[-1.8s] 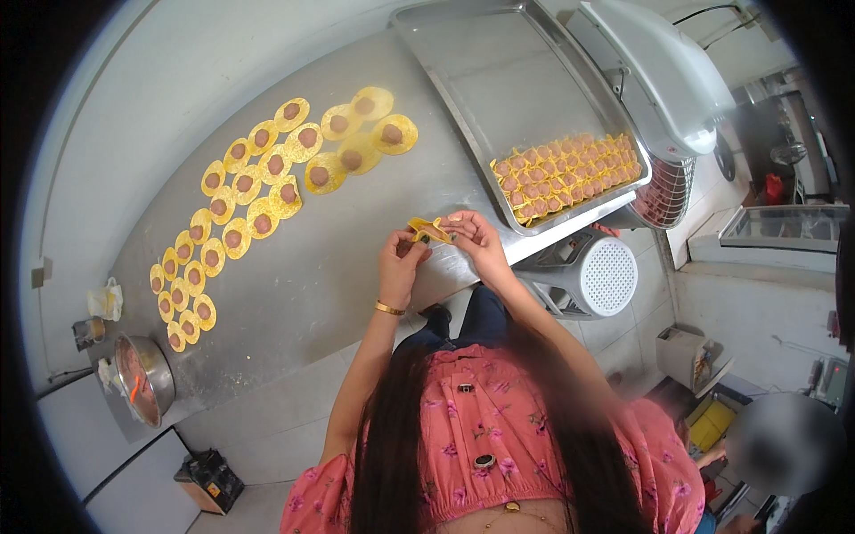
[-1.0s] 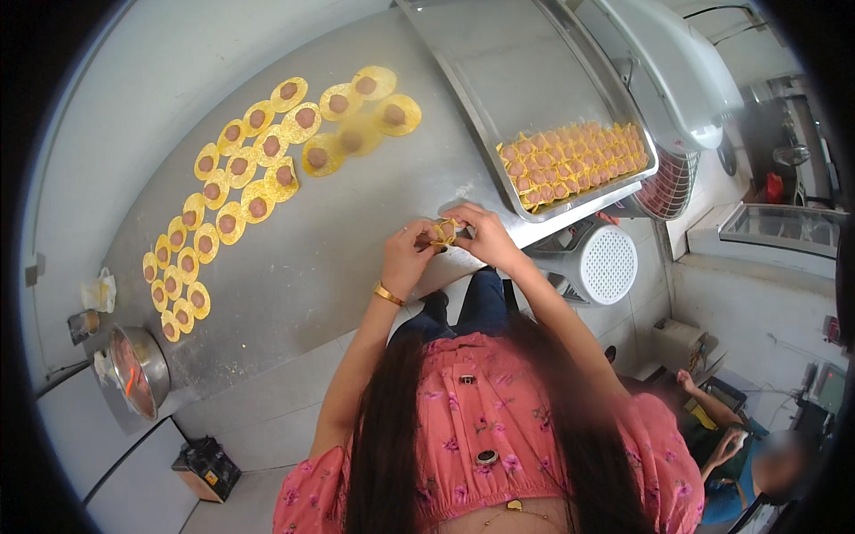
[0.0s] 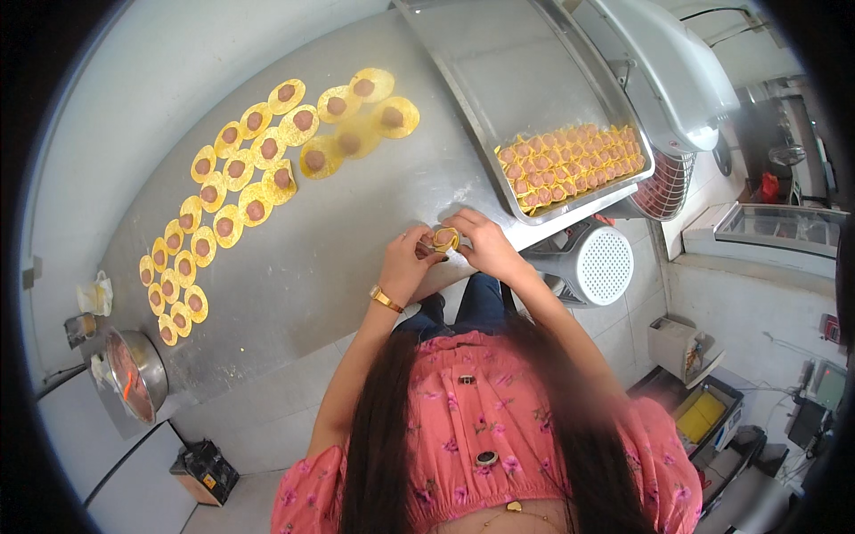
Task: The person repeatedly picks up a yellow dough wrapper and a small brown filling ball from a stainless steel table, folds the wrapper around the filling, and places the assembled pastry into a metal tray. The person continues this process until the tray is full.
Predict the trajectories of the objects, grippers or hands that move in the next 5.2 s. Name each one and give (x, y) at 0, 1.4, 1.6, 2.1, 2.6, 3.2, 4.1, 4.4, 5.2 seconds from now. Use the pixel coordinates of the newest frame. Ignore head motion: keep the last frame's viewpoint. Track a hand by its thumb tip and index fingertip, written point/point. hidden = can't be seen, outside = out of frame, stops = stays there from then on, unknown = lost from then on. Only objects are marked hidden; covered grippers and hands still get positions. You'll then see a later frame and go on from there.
yellow dumpling wrapper with meat filling: (445, 239) (448, 231) (444, 228) (445, 227) (440, 229) (438, 229) (539, 134) (585, 116) (585, 130)
left hand: (443, 253)/(432, 240) (442, 238)/(434, 223) (440, 239)/(433, 224) (436, 237)/(428, 222) (433, 242)/(425, 226) (432, 242)/(426, 227) (413, 249)/(410, 238) (423, 264)/(420, 253) (453, 269)/(453, 256)
right hand: (457, 240)/(446, 229) (455, 237)/(445, 215) (451, 235)/(440, 214) (451, 232)/(442, 213) (446, 234)/(435, 214) (447, 233)/(433, 216) (543, 147)/(537, 127) (589, 120)/(581, 109) (595, 132)/(578, 126)

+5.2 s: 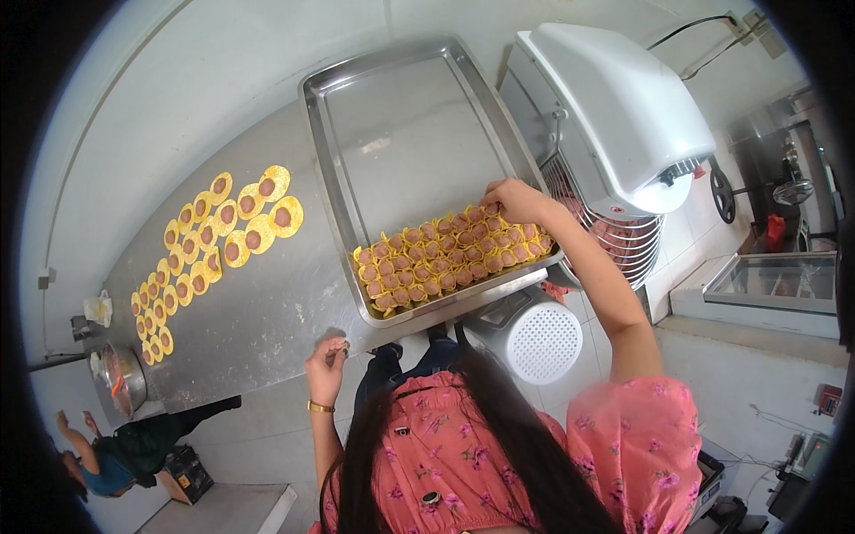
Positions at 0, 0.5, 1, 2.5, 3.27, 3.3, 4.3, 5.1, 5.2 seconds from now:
yellow dumpling wrapper with meat filling: (220, 187) (220, 187) (220, 187) (306, 300) (306, 307) (305, 306) (317, 325) stops
left hand: (340, 352)/(341, 340) (338, 352)/(338, 341) (315, 352)/(313, 342) (294, 305)/(296, 292) (302, 314)/(300, 305) (301, 314)/(298, 304) (320, 331)/(311, 319) (325, 335)/(318, 322) (325, 336)/(319, 324)
right hand: (504, 210)/(484, 205) (501, 205)/(481, 197) (440, 170)/(424, 161) (322, 301)/(321, 287) (317, 313)/(316, 293) (315, 314)/(313, 294) (327, 325)/(317, 315) stops

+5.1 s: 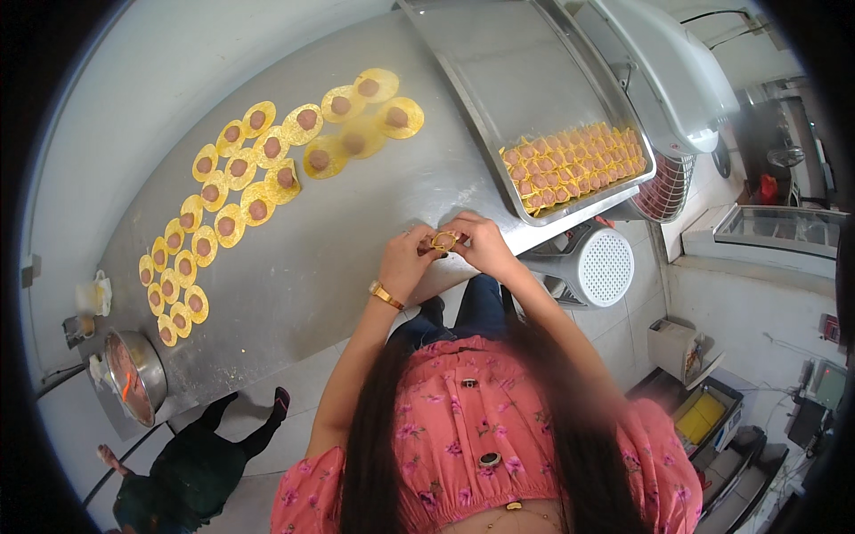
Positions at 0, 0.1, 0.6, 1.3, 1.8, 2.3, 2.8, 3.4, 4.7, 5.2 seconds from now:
yellow dumpling wrapper with meat filling: (444, 240) (444, 241) (447, 240) (447, 233) (536, 151) (588, 121) (593, 130) hidden hidden hidden
yellow dumpling wrapper with meat filling: (258, 119) (258, 119) (258, 119) (258, 119) (258, 119) (258, 119) (258, 119) (258, 119) (316, 162) (396, 226)
left hand: (440, 252)/(432, 238) (440, 253)/(433, 239) (441, 248)/(434, 231) (439, 244)/(434, 228) (393, 258)/(393, 244) (421, 277)/(419, 263) (444, 278)/(443, 264) (424, 288)/(420, 275) (313, 223)/(317, 210) (380, 242)/(379, 225)
right hand: (452, 245)/(445, 231) (451, 243)/(444, 231) (458, 245)/(446, 227) (456, 239)/(446, 225) (538, 165)/(536, 145) (595, 126)/(588, 118) (602, 133)/(585, 126) (599, 123)/(585, 116) (341, 143)/(337, 140) (424, 227)/(416, 211)

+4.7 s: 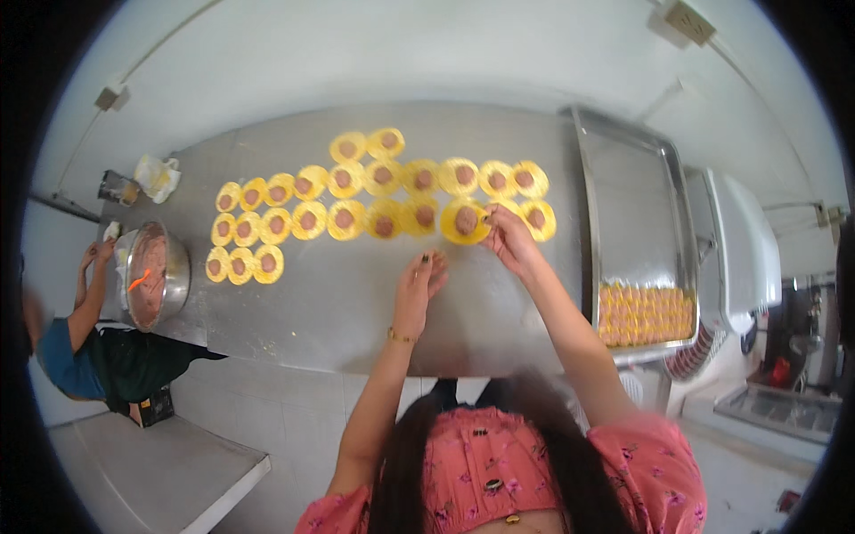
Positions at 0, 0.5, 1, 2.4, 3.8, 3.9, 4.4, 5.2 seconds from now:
yellow dumpling wrapper with meat filling: (465, 220) (491, 305) (499, 309) (496, 331) (511, 328) stops
left hand: (431, 267)/(436, 257) (469, 310)/(473, 296) (484, 312)/(486, 304) (490, 339)/(492, 322) (507, 338)/(504, 321) (507, 336)/(505, 318) (507, 329)/(506, 314) (502, 329)/(501, 314)
right hand: (488, 215)/(485, 211) (511, 316)/(510, 300) (512, 315)/(513, 302) (510, 339)/(504, 322) (519, 335)/(515, 316) (519, 331)/(516, 314) (520, 328)/(522, 311) (517, 330)/(514, 312)

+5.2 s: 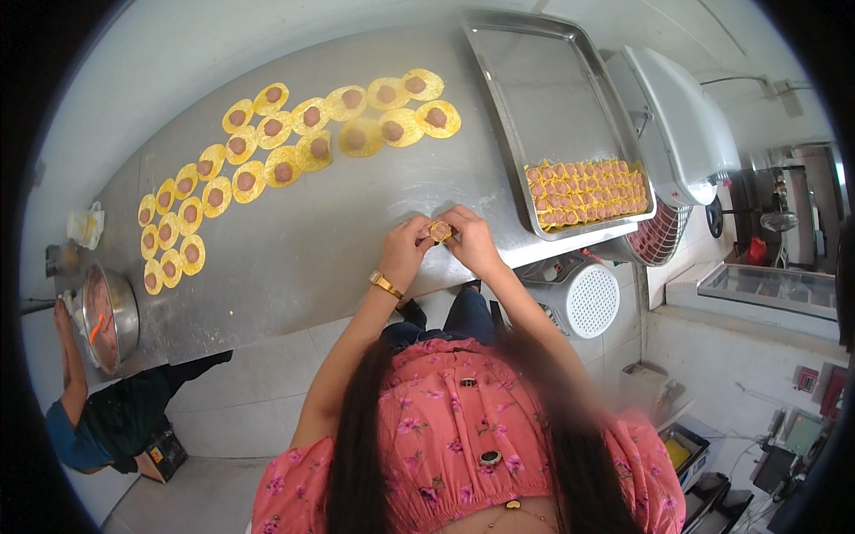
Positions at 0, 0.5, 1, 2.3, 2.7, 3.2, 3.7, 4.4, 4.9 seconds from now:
yellow dumpling wrapper with meat filling: (440, 231) (437, 232) (439, 230) (618, 153) (609, 166) (610, 165) (613, 161) hidden hidden
yellow dumpling wrapper with meat filling: (271, 97) (271, 97) (271, 97) (271, 97) (271, 97) (271, 97) (271, 97) (274, 100) (298, 91)
left hand: (434, 240)/(428, 224) (431, 241)/(426, 223) (432, 240)/(429, 224) (417, 268)/(417, 255) (448, 280)/(444, 265) (445, 274)/(444, 260) (401, 271)/(400, 257) (292, 316)/(287, 303) (295, 226)/(295, 212)
right hand: (450, 237)/(439, 218) (448, 234)/(441, 213) (448, 234)/(441, 216) (620, 156)/(616, 146) (616, 171)/(607, 163) (616, 169)/(603, 162) (617, 159)/(607, 154) (296, 96)/(295, 90) (322, 89)/(323, 86)

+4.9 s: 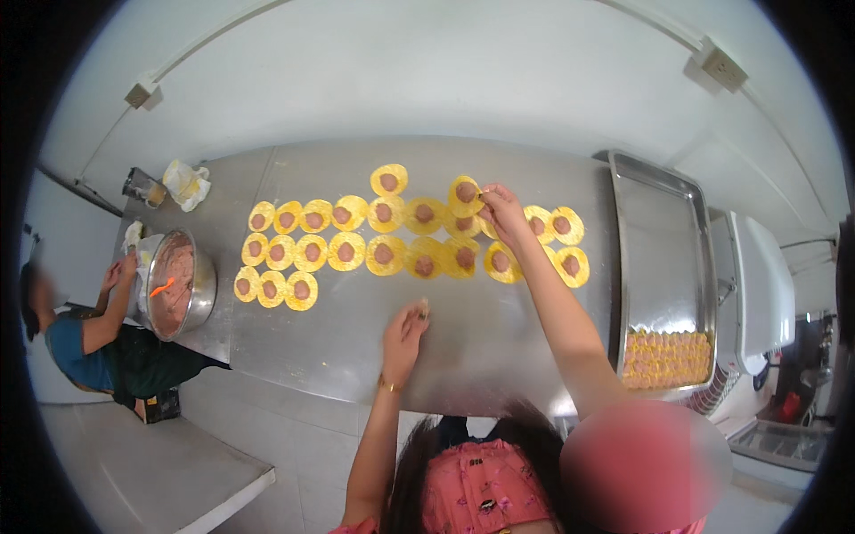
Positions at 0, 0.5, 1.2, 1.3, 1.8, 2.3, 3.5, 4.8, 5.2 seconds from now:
yellow dumpling wrapper with meat filling: (465, 195) (528, 341) (533, 339) (534, 341) (528, 362) (528, 370) (539, 374) (605, 354) (722, 322)
left hand: (420, 318)/(422, 304) (499, 340)/(503, 327) (514, 337)/(515, 329) (516, 338)/(515, 328) (508, 361)/(508, 355) (518, 372)/(518, 355) (530, 374)/(527, 360) (498, 368)/(504, 358) (496, 403)/(499, 391)
right hand: (480, 195)/(481, 191) (543, 346)/(546, 334) (540, 344)/(543, 329) (539, 349)/(543, 331) (529, 368)/(530, 349) (533, 370)/(530, 355) (541, 373)/(541, 357) (590, 359)/(590, 341) (708, 320)/(706, 309)

